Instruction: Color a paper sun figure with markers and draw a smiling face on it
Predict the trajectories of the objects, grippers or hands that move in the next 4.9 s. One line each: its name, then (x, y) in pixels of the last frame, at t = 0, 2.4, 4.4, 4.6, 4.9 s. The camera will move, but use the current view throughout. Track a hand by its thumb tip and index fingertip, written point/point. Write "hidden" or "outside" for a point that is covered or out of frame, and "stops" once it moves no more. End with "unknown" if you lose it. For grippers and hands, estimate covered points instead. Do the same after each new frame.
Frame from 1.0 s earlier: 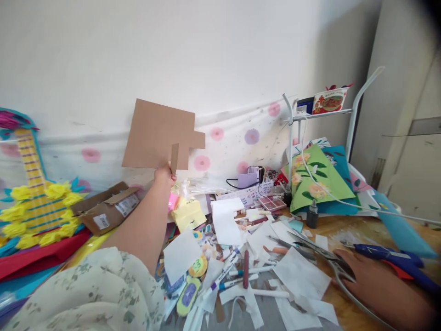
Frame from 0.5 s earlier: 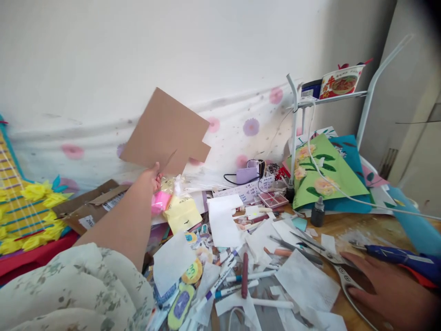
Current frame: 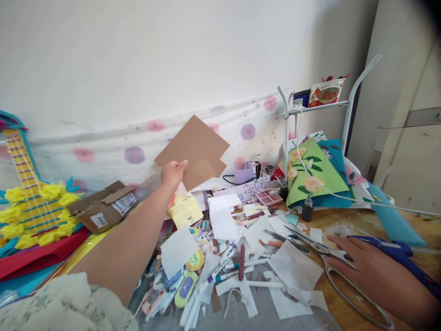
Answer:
small brown cardboard piece: (198, 173) (227, 248) (240, 287) (241, 288) (240, 292)
large silver scissors: (321, 250) (320, 314) hidden hidden hidden
left hand: (186, 162)/(184, 162) (224, 259)/(224, 251) (235, 281)/(241, 271) stops
right hand: (325, 255)/(320, 240) outside/(307, 323) unknown

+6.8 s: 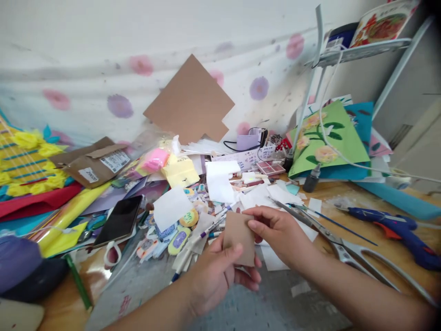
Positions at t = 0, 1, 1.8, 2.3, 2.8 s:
small brown cardboard piece: (240, 238) (243, 225) (245, 221) (244, 237) (248, 244)
left hand: (243, 241)/(249, 238) (241, 248)/(239, 242) (239, 237)/(229, 246) (254, 261)/(253, 243) (244, 253)/(242, 262)
right hand: (248, 220)/(241, 216) (256, 216)/(258, 213) (265, 222)/(268, 216) (261, 259)/(250, 247) (267, 249)/(260, 228)

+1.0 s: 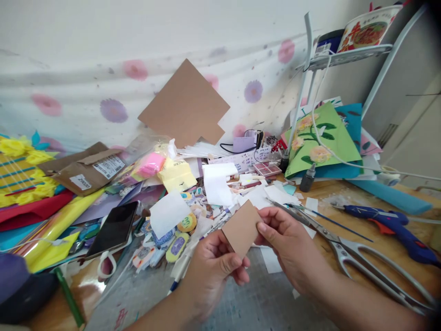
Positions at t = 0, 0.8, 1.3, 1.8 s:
small brown cardboard piece: (243, 229) (245, 225) (245, 242) (248, 248)
left hand: (242, 253)/(239, 247) (239, 242)/(230, 252) (255, 267)/(253, 247) (245, 258)/(243, 268)
right hand: (255, 219)/(257, 217) (265, 225)/(267, 219) (262, 264)/(251, 252) (267, 253)/(260, 231)

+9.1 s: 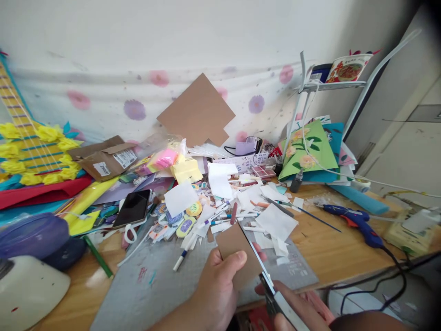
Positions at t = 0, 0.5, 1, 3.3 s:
small brown cardboard piece: (238, 255) outside outside outside
left hand: (247, 250)/(251, 244) outside/(261, 328) outside outside

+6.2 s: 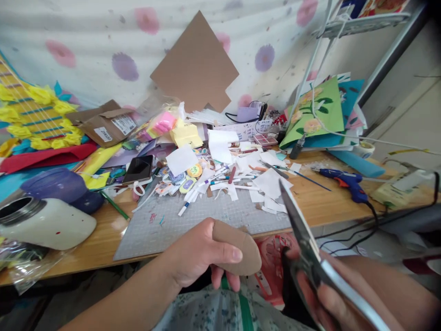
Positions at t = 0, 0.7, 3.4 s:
small brown cardboard piece: (236, 249) (266, 238) (255, 263)
large silver scissors: (314, 259) (310, 212) hidden
left hand: (245, 258)/(252, 267) (284, 258)/(273, 240) (269, 277)/(269, 269)
right hand: (313, 276)/(303, 293) (279, 232)/(284, 213) unknown

